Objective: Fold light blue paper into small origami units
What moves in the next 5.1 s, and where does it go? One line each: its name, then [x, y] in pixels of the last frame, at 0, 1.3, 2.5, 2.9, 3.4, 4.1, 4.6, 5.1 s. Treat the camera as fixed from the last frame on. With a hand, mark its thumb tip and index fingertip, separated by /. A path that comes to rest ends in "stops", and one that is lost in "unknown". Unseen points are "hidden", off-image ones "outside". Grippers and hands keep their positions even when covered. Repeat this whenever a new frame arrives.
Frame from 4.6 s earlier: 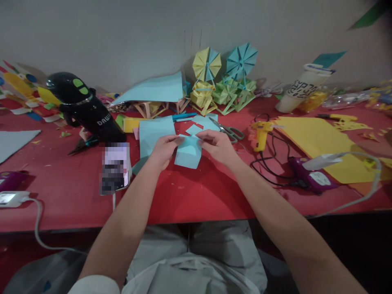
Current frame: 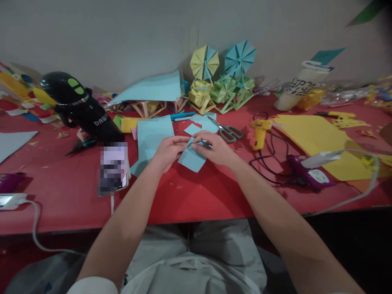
left hand: [189, 145]/[191, 140] [194, 150]/[192, 142] [189, 143]/[186, 136] [187, 144]/[183, 136] [188, 144]/[183, 135] [190, 145]/[186, 138] [189, 146]/[190, 144] [196, 143]/[191, 141]
right hand: [192, 147]/[193, 147] [195, 141]/[200, 141] [197, 135]/[199, 141] [202, 132]/[204, 141] [199, 136]/[205, 144] [196, 135]/[201, 144] [193, 137]/[202, 146] [193, 134]/[199, 145]

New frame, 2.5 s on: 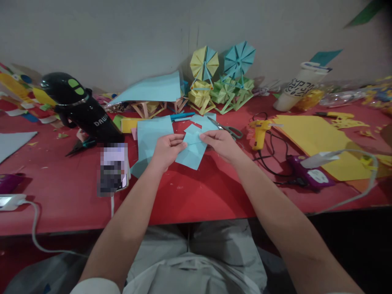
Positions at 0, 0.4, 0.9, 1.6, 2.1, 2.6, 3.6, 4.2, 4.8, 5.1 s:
left hand: [189, 144]/[186, 137] [187, 144]/[183, 136] [188, 144]/[183, 136] [190, 145]/[186, 139] [189, 147]/[190, 144] [196, 143]/[191, 141] [193, 143]/[186, 143] [193, 143]/[190, 142] [196, 145]/[191, 146] [197, 146]/[190, 147]

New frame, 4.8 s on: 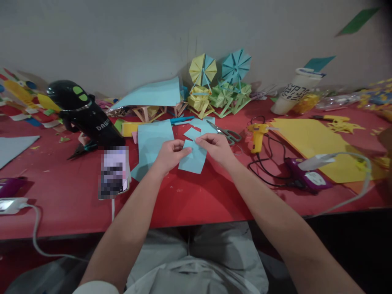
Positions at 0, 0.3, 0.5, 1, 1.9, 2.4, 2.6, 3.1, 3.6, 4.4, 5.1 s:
light blue origami paper: [193, 157] [193, 157] [194, 158] [192, 154] [189, 155] [189, 152] [190, 152] [190, 150] [189, 138] [191, 152] [190, 149]
left hand: [196, 149]/[191, 149] [196, 149]/[190, 151] [196, 149]/[190, 151] [193, 146]/[189, 146] [190, 140]/[186, 147] [185, 138]/[183, 147] [185, 137]/[184, 146] [189, 143]/[184, 144] [182, 137]/[177, 135] [190, 150]/[190, 143] [185, 146]/[180, 145]
right hand: [195, 140]/[197, 145] [195, 140]/[195, 144] [195, 139]/[196, 144] [196, 139]/[196, 145] [192, 144]/[195, 151] [193, 142]/[197, 150] [194, 141]/[197, 150] [195, 140]/[198, 147] [195, 143]/[190, 141] [196, 143]/[196, 137] [197, 142]/[200, 143]

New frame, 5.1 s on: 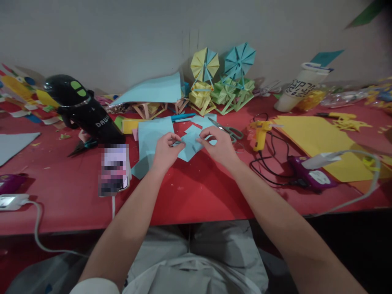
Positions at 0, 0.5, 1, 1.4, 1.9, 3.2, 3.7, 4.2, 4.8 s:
light blue origami paper: [190, 146] [190, 145] [191, 147] [190, 151] [187, 148] [192, 154] [187, 147] [189, 142] [191, 143]
left hand: [185, 143]/[181, 142] [183, 143]/[182, 140] [182, 147]/[184, 140] [183, 149]/[185, 141] [184, 144]/[174, 135] [194, 147]/[192, 146] [182, 145]/[182, 139] [183, 147]/[183, 139] [185, 144]/[187, 138]
right hand: [198, 139]/[201, 140] [199, 138]/[200, 140] [201, 142]/[198, 143] [204, 149]/[194, 146] [197, 152]/[192, 137] [192, 146]/[191, 146] [185, 158]/[188, 150] [195, 151]/[190, 146] [192, 148]/[190, 147]

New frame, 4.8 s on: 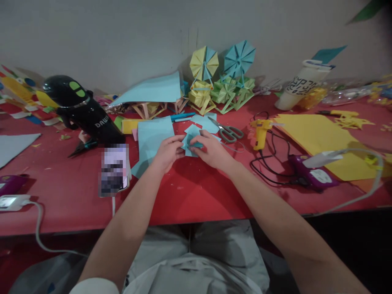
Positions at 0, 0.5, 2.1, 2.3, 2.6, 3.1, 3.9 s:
right hand: [192, 147]/[190, 147] [191, 148]/[188, 147] [196, 140]/[200, 135] [196, 142]/[207, 145] [197, 142]/[202, 141] [197, 141]/[203, 144] [198, 140]/[202, 145]

